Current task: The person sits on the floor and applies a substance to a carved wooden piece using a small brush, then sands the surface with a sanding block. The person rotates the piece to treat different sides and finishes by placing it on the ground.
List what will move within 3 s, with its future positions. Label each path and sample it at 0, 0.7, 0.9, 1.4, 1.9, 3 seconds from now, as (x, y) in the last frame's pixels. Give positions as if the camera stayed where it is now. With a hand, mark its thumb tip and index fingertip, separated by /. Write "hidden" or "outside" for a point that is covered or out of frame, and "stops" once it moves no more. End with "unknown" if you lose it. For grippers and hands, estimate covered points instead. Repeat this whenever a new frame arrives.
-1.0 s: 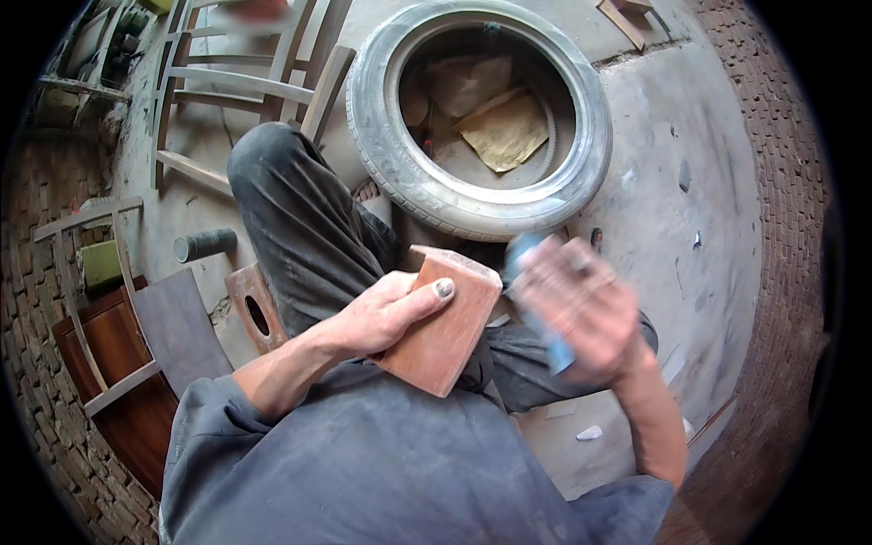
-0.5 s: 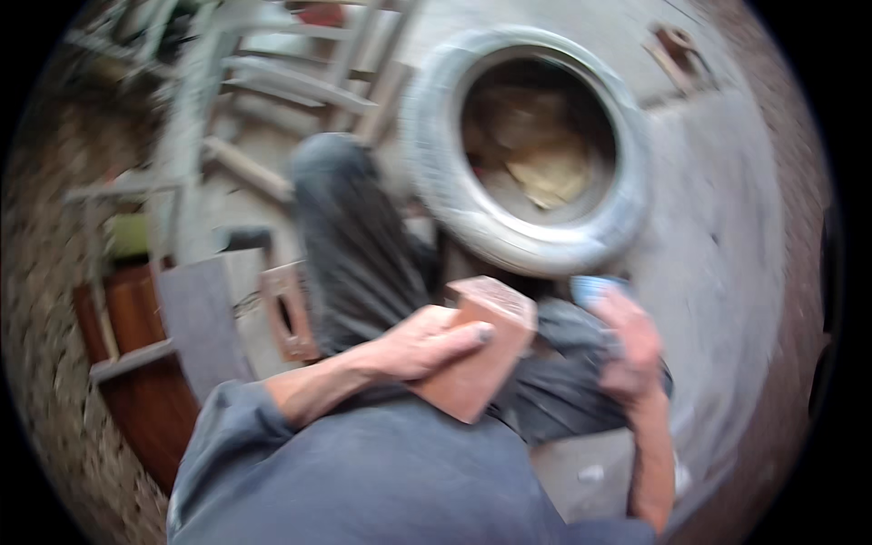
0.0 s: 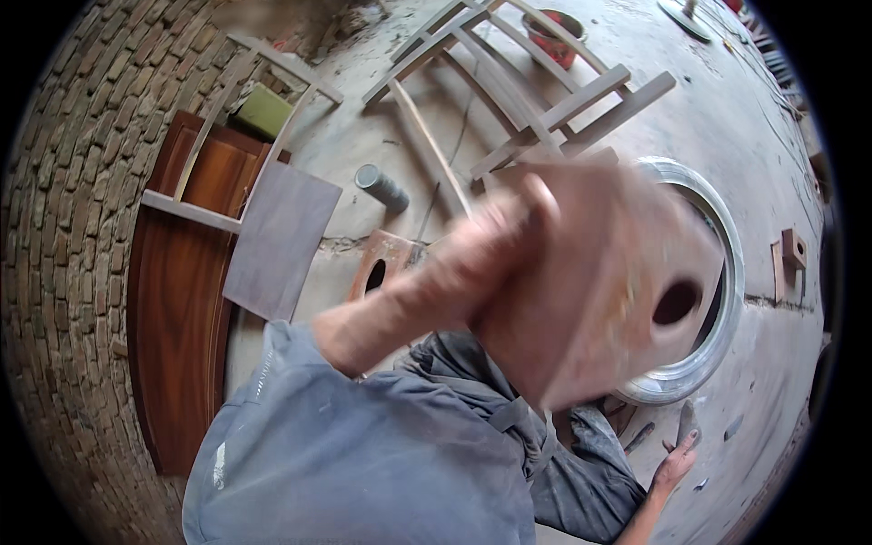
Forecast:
carved wooden tissue box: (599, 279) (299, 260) (310, 280) (331, 265) (344, 282) (440, 329)
blue sanding block: (688, 425) (702, 398) (698, 404) (704, 417) (690, 429) outside
left hand: (499, 216)/(559, 218) (229, 284)/(256, 271) (249, 302)/(273, 293) (276, 290)/(296, 274) (298, 309)/(319, 302) (502, 269)/(560, 273)
right hand: (695, 432)/(685, 428) (710, 391)/(705, 387) (706, 397)/(703, 395) (710, 411)/(708, 412) (696, 418)/(692, 429) (604, 510)/(621, 490)

